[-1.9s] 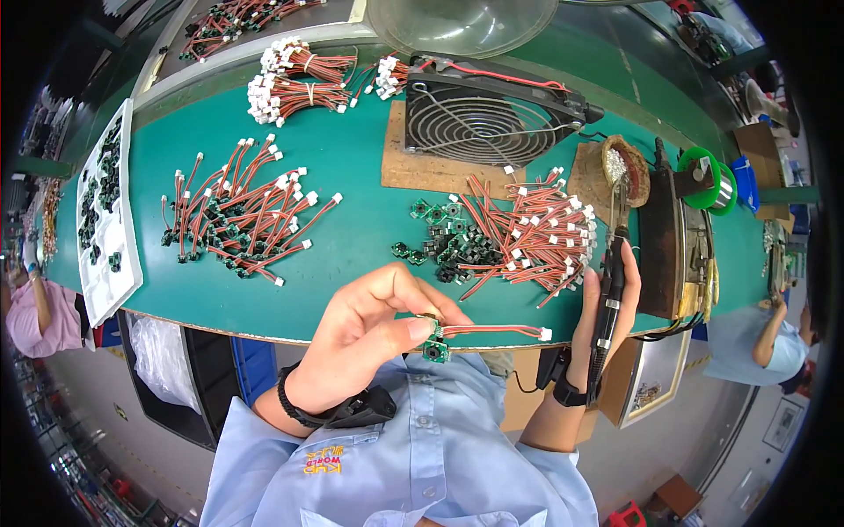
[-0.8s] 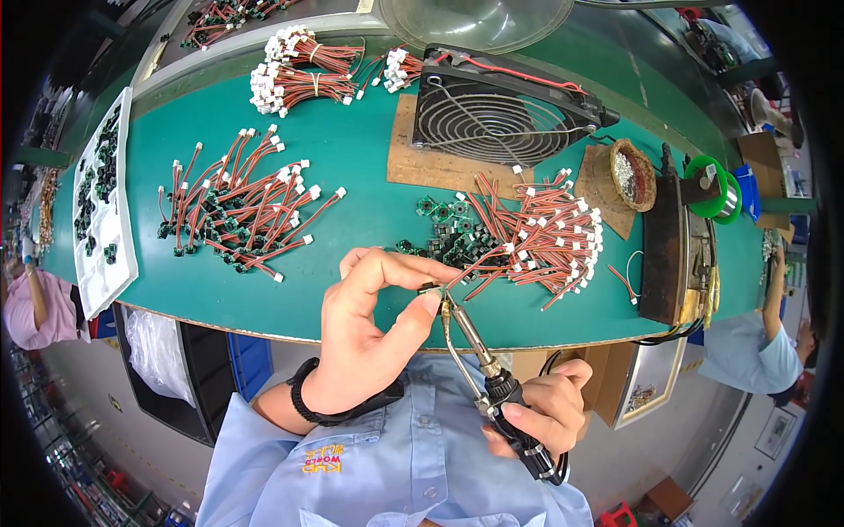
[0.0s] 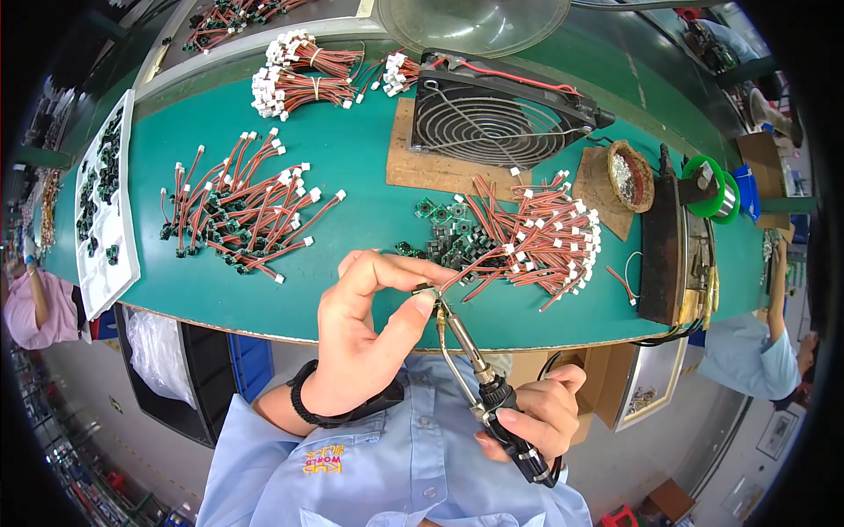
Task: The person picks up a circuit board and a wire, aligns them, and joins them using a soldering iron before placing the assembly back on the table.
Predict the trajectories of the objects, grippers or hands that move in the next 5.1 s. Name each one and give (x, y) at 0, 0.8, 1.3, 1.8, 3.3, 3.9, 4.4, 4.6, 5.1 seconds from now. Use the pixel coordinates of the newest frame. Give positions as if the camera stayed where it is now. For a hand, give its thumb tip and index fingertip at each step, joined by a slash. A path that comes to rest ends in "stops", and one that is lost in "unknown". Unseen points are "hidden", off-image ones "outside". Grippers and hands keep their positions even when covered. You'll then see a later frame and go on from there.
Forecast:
black soldering iron: (496, 395) (567, 310) (529, 287) (530, 341) (556, 304) (531, 302) (524, 301) stops
pair of small green circuit boards: (426, 291) (331, 284) (368, 299) (440, 353) (451, 350) (448, 350) (437, 345) stops
red-black wire with white connector: (475, 265) (384, 237) (407, 258) (487, 307) (486, 342) (478, 341) (460, 342) stops
red-black wire with white connector: hidden hidden (485, 287) (456, 365) (486, 367) (492, 375) (478, 380) stops
left hand: (428, 297)/(415, 293) (323, 284)/(316, 277) (359, 304)/(348, 285) (440, 340)/(444, 333) (441, 356)/(452, 325) (432, 346)/(453, 317) (425, 335)/(435, 311) stops
right hand: (472, 429)/(489, 414) (520, 335)/(543, 322) (483, 311)/(502, 299) (472, 361)/(483, 363) (478, 370)/(537, 353) (461, 373)/(517, 354) (446, 376)/(505, 368) unknown

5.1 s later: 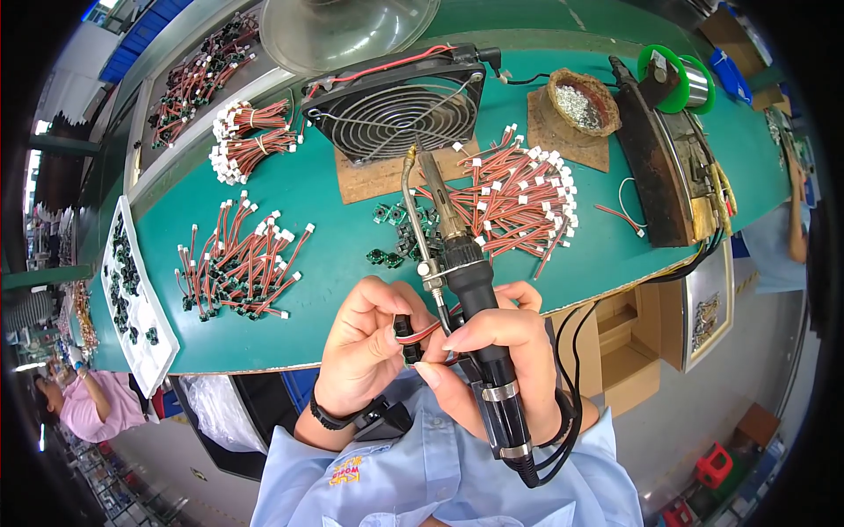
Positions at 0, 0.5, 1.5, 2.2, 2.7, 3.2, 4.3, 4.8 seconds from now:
black soldering iron: (470, 274) (467, 272) (519, 249) (510, 371) (500, 371) hidden (505, 380) (591, 278)
pair of small green circuit boards: (407, 339) (409, 339) (409, 328) (366, 283) (378, 290) (380, 290) (374, 293) (306, 287)
red-black wire with white connector: (427, 331) (429, 331) (439, 290) (359, 248) (365, 254) (365, 254) (366, 258) (312, 253)
red-black wire with white connector: (447, 362) (450, 361) (463, 330) (408, 249) (418, 254) (417, 254) (420, 259) (347, 252)
left hand: (391, 328)/(398, 307) (394, 333)/(397, 311) (400, 331)/(403, 307) (369, 288)/(352, 279) (385, 297)/(361, 290) (387, 297)/(365, 292) (375, 299)/(362, 290) (300, 295)/(297, 288)
right hand: (421, 365)/(462, 339) (424, 365)/(462, 336) (438, 348)/(484, 301) (492, 412)/(511, 380) (488, 409)/(497, 385) unknown

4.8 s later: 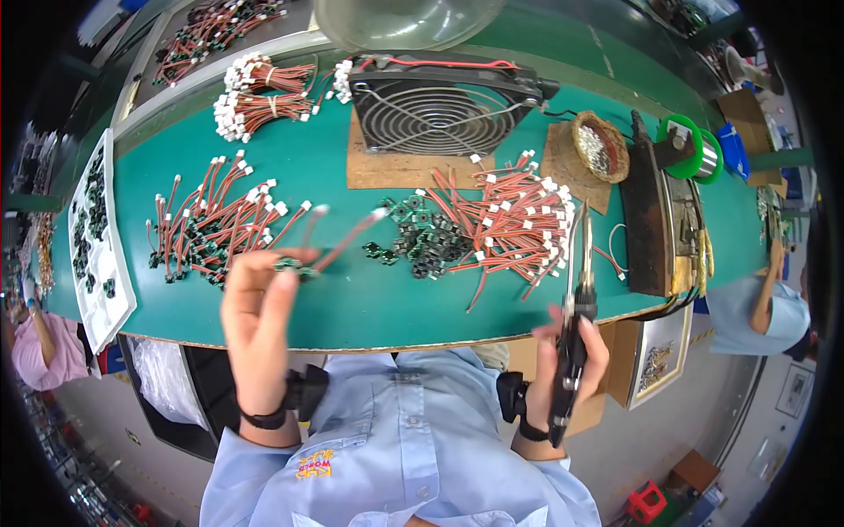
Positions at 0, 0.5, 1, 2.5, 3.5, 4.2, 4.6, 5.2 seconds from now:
black soldering iron: (579, 311) (547, 276) (517, 334) (560, 290) (494, 292) (496, 292) (494, 290) (494, 284)
pair of small green circuit boards: (297, 269) (265, 274) stops
pair of small green circuit boards: (380, 252) (380, 252) (380, 252) (416, 315) (410, 358) stops
red-black wire with white connector: (310, 233) (290, 233) stops
red-black wire with white connector: (348, 240) (302, 257) stops
red-black wire with white connector: hidden (517, 272) (467, 345) (517, 334) (438, 369) (442, 367) stops
left hand: (286, 276)/(283, 267) (254, 292)/(242, 270) (445, 350)/(445, 342) (412, 331)/(428, 308) (395, 350)/(418, 332) (397, 352)/(423, 333) unknown
right hand: (534, 349)/(570, 327) (497, 300)/(517, 301) (467, 354)/(478, 360) (497, 336)/(542, 328) (427, 363)/(476, 360) (429, 367)/(475, 359) (428, 362)/(475, 357) (428, 362)/(477, 351)

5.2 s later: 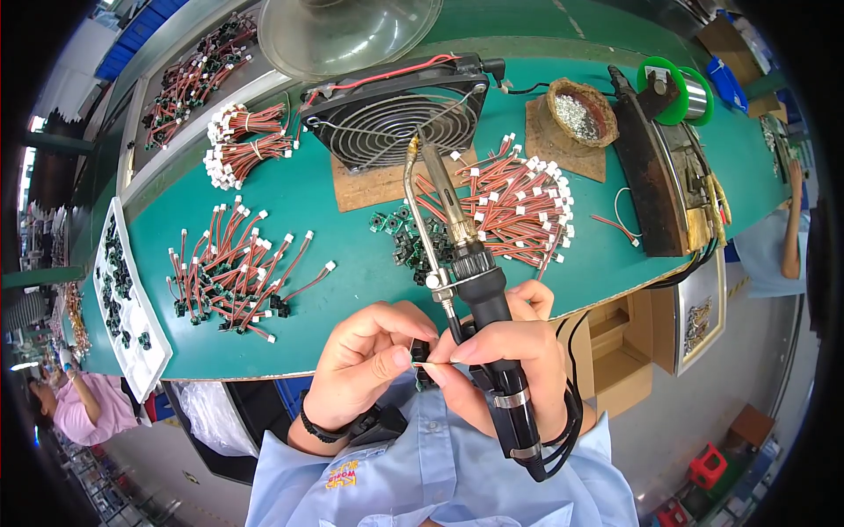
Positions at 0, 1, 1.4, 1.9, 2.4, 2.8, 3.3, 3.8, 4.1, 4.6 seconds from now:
black soldering iron: (480, 279) (556, 322) (505, 383) (506, 379) (504, 380) (506, 383) (546, 365) (606, 225) (539, 231) (568, 260)
pair of small green circuit boards: (421, 361) (407, 320) (393, 311) (397, 308) (400, 305) (400, 306) (395, 310) (360, 320) (352, 315) (398, 329)
red-black wire with white connector: (442, 364) (446, 280) (427, 269) (429, 268) (430, 265) (431, 266) (425, 268) (396, 275) (377, 264) (430, 315)
left hand: (401, 360)/(422, 335) (394, 322)/(378, 310) (391, 311)/(371, 303) (398, 313)/(377, 306) (401, 312)/(378, 306) (403, 313)/(379, 307) (389, 312)/(370, 307) (342, 321)/(335, 312) (344, 321)/(326, 314) (387, 327)/(378, 309)
right hand: (431, 365)/(466, 350) (501, 388)/(556, 330) (491, 421)/(502, 400) (493, 419)/(501, 396) (490, 416)/(501, 396) (493, 420)/(503, 401) (536, 393)/(571, 355) (585, 232)/(602, 202) (520, 272)/(522, 251) (517, 289)/(540, 290)

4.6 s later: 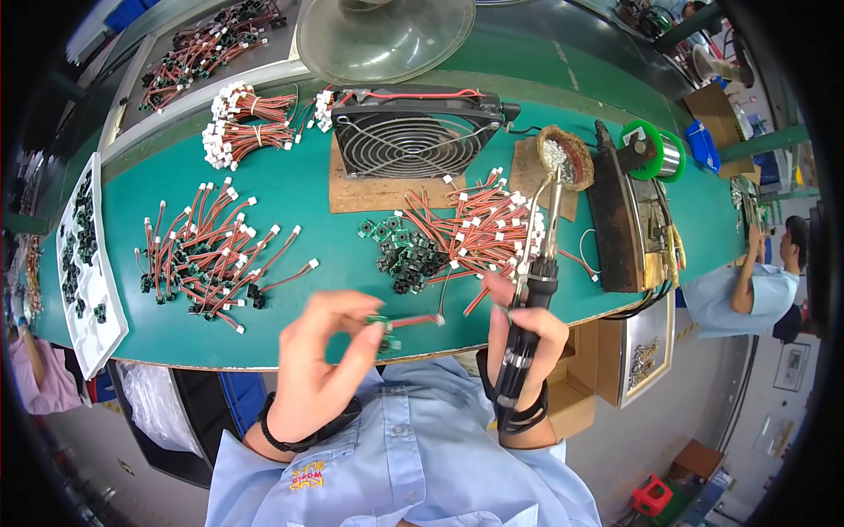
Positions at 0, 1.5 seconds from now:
black soldering iron: (539, 285) (490, 290)
pair of small green circuit boards: (382, 331) (402, 342)
red-black wire with white connector: (414, 320) (434, 335)
red-black wire with white connector: (455, 278) (446, 357)
left hand: (371, 328)/(365, 309) (395, 348)/(400, 313)
right hand: (489, 307)/(513, 308) (436, 360)/(480, 338)

